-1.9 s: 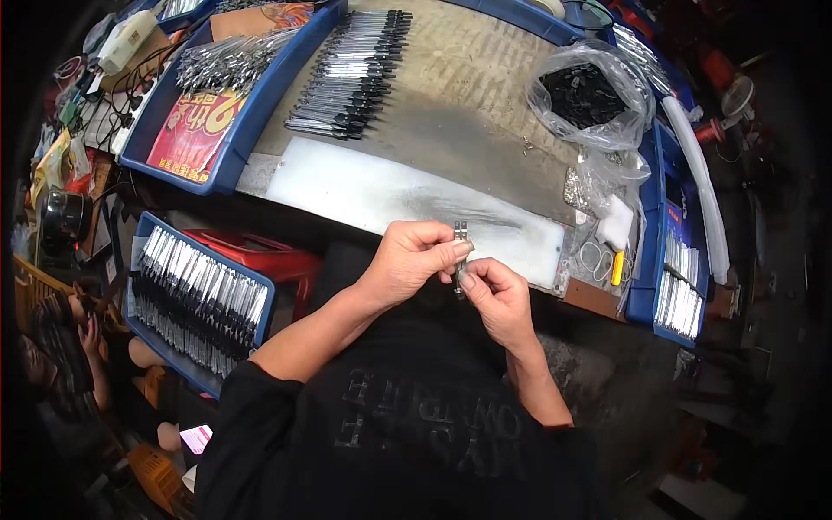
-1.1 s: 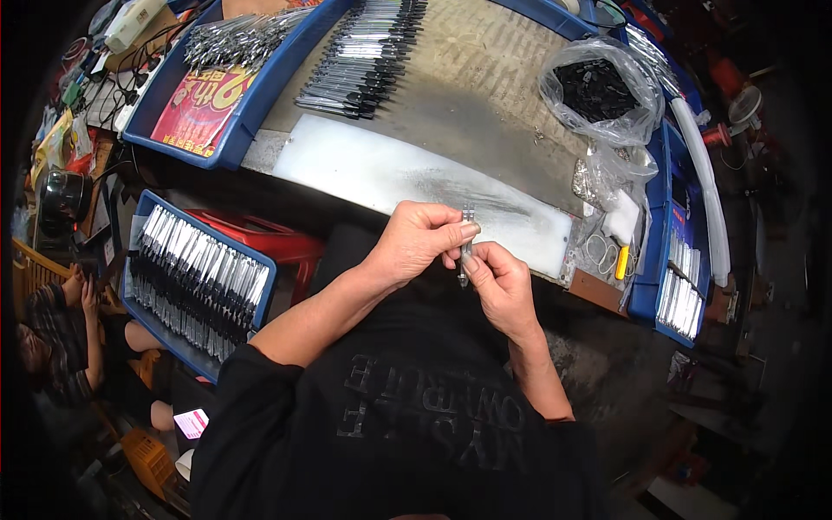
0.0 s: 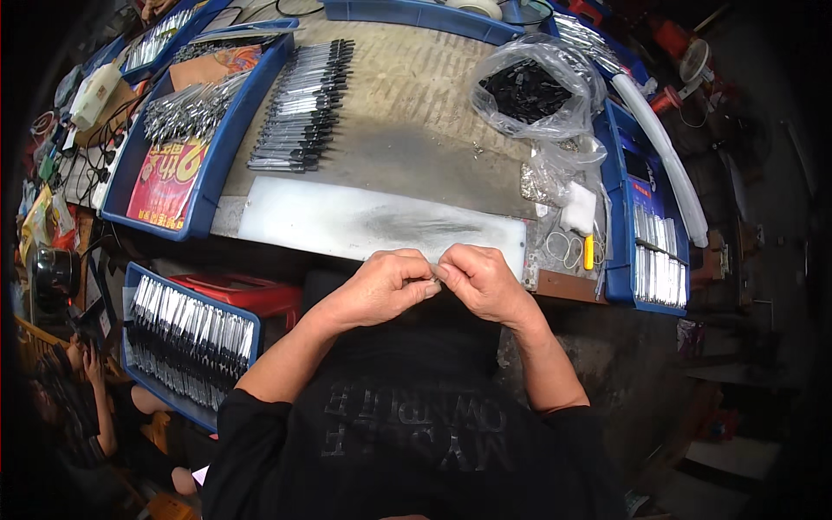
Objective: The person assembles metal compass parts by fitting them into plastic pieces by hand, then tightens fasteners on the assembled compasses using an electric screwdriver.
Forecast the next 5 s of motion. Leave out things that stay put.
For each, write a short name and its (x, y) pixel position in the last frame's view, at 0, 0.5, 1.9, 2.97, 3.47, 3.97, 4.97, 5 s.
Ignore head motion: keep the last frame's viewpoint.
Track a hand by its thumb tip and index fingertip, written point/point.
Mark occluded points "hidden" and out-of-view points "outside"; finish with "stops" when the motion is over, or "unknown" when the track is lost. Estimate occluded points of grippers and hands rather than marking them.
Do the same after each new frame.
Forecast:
metal compass legs: (433, 273) (441, 244) (426, 223) stops
left hand: (439, 289)/(430, 285) (430, 251)/(431, 245) (420, 230)/(413, 224) (423, 230)/(416, 223) (422, 231)/(416, 224) (422, 230)/(416, 223) (415, 228)/(410, 227) (415, 228)/(410, 227)
right hand: (438, 269)/(450, 270) (448, 232)/(451, 246) (693, 500)/(680, 465) (688, 505)/(681, 472) (683, 501)/(670, 499) (685, 499)/(674, 490) (605, 256)/(568, 267) (604, 254)/(567, 265)

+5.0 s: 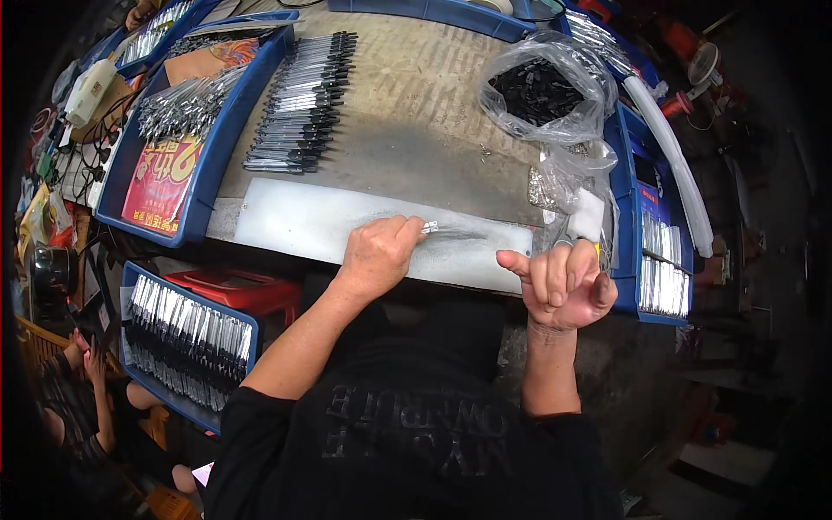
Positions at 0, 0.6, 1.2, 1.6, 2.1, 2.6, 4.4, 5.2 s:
metal compass legs: (428, 227) (425, 231) (426, 233) (427, 233) (432, 233) (430, 228) (437, 272) (439, 285)
black plastic compass head: hidden hidden hidden hidden (505, 140) (475, 217) (450, 270) (453, 283)
left hand: (419, 233)/(414, 233) (418, 236)/(411, 235) (418, 238)/(413, 235) (418, 237)/(413, 235) (421, 237)/(416, 234) (423, 235)/(415, 233) (424, 273)/(427, 262) (434, 287)/(430, 275)
right hand: (615, 276)/(577, 286) (574, 162)/(567, 164) (534, 112)/(522, 99) (532, 102)/(527, 92) (510, 141)/(500, 132) (483, 222)/(472, 204) (457, 259)/(454, 275) (455, 287)/(458, 271)

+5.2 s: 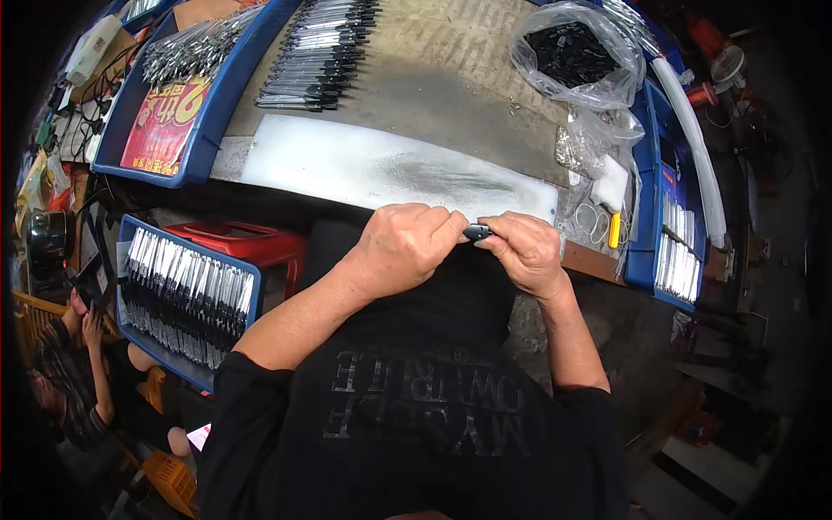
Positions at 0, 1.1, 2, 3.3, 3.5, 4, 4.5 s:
right hand: (478, 237)/(483, 221) (477, 255)/(480, 240) (473, 248)/(480, 227) (483, 246)/(494, 227) (486, 247)/(496, 228) (482, 239)/(489, 224) (483, 237)/(490, 220)

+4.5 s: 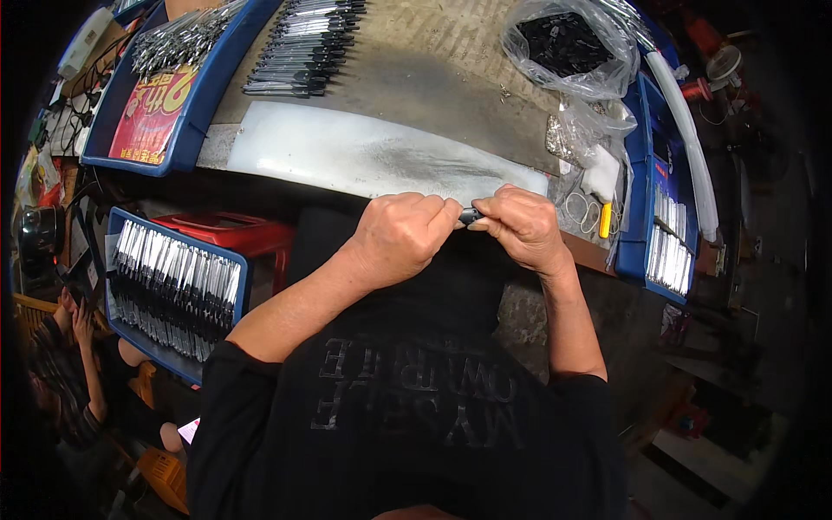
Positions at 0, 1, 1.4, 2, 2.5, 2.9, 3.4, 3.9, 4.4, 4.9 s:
metal compass legs: (459, 218) (457, 209) (454, 188) (448, 165) (449, 167) (448, 166) (451, 167) hidden hidden hidden
black plastic compass head: (469, 216) (470, 208) (469, 188) (462, 166) stops
small metal screw: hidden hidden hidden hidden hidden hidden (492, 141) (468, 161) stops
left hand: (450, 220)/(447, 211) (446, 210)/(447, 199) (448, 193)/(445, 180) (442, 175)/(439, 159) (442, 174)/(432, 170) stops
right hand: (473, 224)/(480, 207) (474, 220)/(477, 200) (510, 175)/(511, 162) (518, 103)/(522, 100) (514, 96)/(517, 100) (519, 98)/(520, 98) (497, 142)/(501, 145) (477, 162)/(482, 162) stops

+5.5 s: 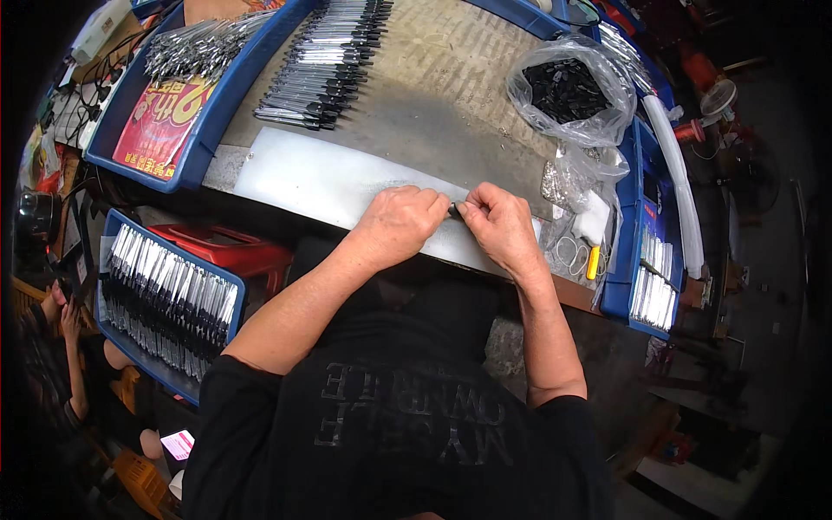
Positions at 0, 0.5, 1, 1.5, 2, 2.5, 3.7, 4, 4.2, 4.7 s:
right hand: (465, 207)/(476, 209) (477, 202)/(484, 206) (518, 166)/(520, 165) (558, 168)/(550, 189) (692, 474)/(658, 467) (676, 508)/(667, 482) (678, 519)/(661, 514) (677, 513)/(654, 504) (653, 516)/(623, 509) (643, 516)/(655, 500)

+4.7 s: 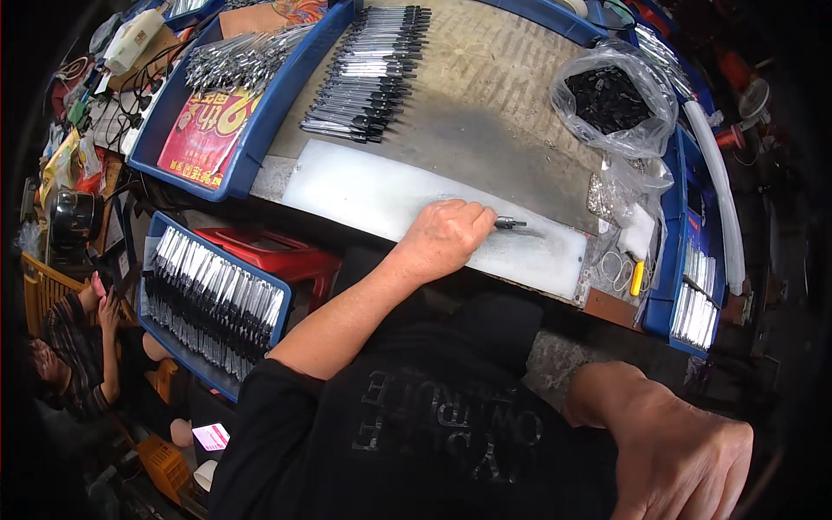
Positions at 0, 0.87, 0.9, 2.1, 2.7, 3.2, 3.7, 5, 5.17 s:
small metal nut: hidden hidden hidden (549, 159) (542, 172) (535, 185) (508, 217) stops
right hand: outside (700, 320)/(654, 342) (698, 316)/(652, 337) (560, 155)/(561, 156) (556, 154)/(553, 155) (536, 190)/(536, 196) (513, 218)/(514, 215) (523, 224)/(527, 220) (518, 223)/(521, 220)

